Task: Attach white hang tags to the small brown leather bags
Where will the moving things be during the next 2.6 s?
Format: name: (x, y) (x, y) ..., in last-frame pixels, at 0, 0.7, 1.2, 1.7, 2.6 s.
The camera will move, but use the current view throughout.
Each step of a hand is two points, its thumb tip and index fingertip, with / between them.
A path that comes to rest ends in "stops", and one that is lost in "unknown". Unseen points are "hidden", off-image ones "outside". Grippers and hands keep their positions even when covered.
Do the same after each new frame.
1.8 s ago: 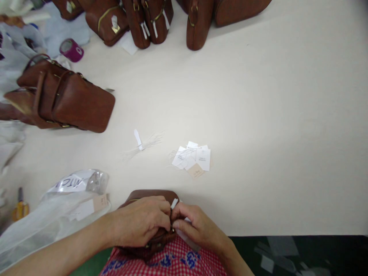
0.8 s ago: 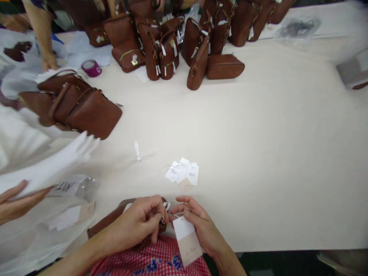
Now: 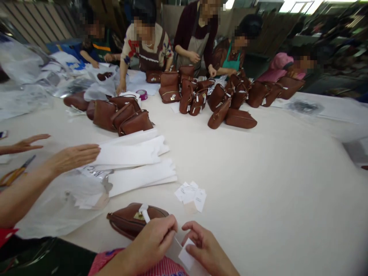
white and beige hang tag with string: (191, 258) outside hidden hidden hidden
left hand: (173, 231)/(174, 238) (167, 237)/(169, 242) (174, 229)/(179, 229) (177, 231)/(177, 237) (177, 227)/(177, 235)
right hand: (187, 252)/(181, 233) (173, 271)/(163, 275) (184, 232)/(185, 232) (188, 230)/(193, 231) (186, 228)/(193, 236)

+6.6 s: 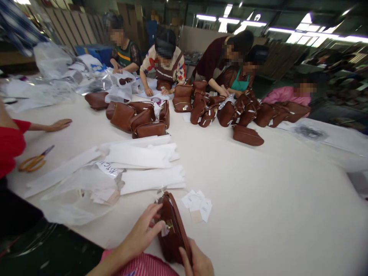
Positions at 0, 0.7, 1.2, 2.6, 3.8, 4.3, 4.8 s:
small brown leather bag with gold clasp: (174, 228) (173, 230) (166, 230) (152, 231) (149, 244) (139, 248) (139, 243)
white and beige hang tag with string: hidden hidden hidden (178, 210) (174, 223) (168, 226) (169, 227)
left hand: (161, 222)/(164, 206) (155, 209)/(167, 202) (156, 200)/(161, 187) (150, 220)/(158, 213) (145, 245)/(155, 234) (104, 265)/(113, 243) (115, 251)/(121, 229)
right hand: (179, 252)/(178, 239) (180, 275)/(183, 235) outside/(171, 242) (164, 230)/(165, 210) (164, 249)/(163, 228) (162, 260)/(158, 241) (161, 262)/(160, 238)

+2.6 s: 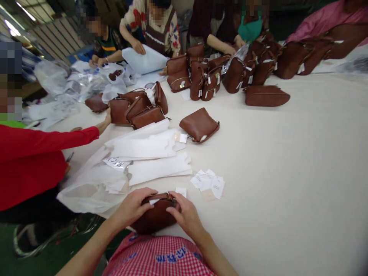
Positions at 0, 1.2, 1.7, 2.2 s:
small brown leather bag with gold clasp: (155, 215) (154, 226) (149, 229) (147, 225)
white and beige hang tag with string: (181, 193) (178, 206) (173, 208) (174, 209)
left hand: (151, 206)/(160, 198) (150, 227)/(159, 217) (121, 244)/(127, 227) (128, 233)/(133, 214)
right hand: (169, 212)/(168, 194) (170, 229)/(167, 210) (171, 238)/(164, 223) (167, 240)/(164, 220)

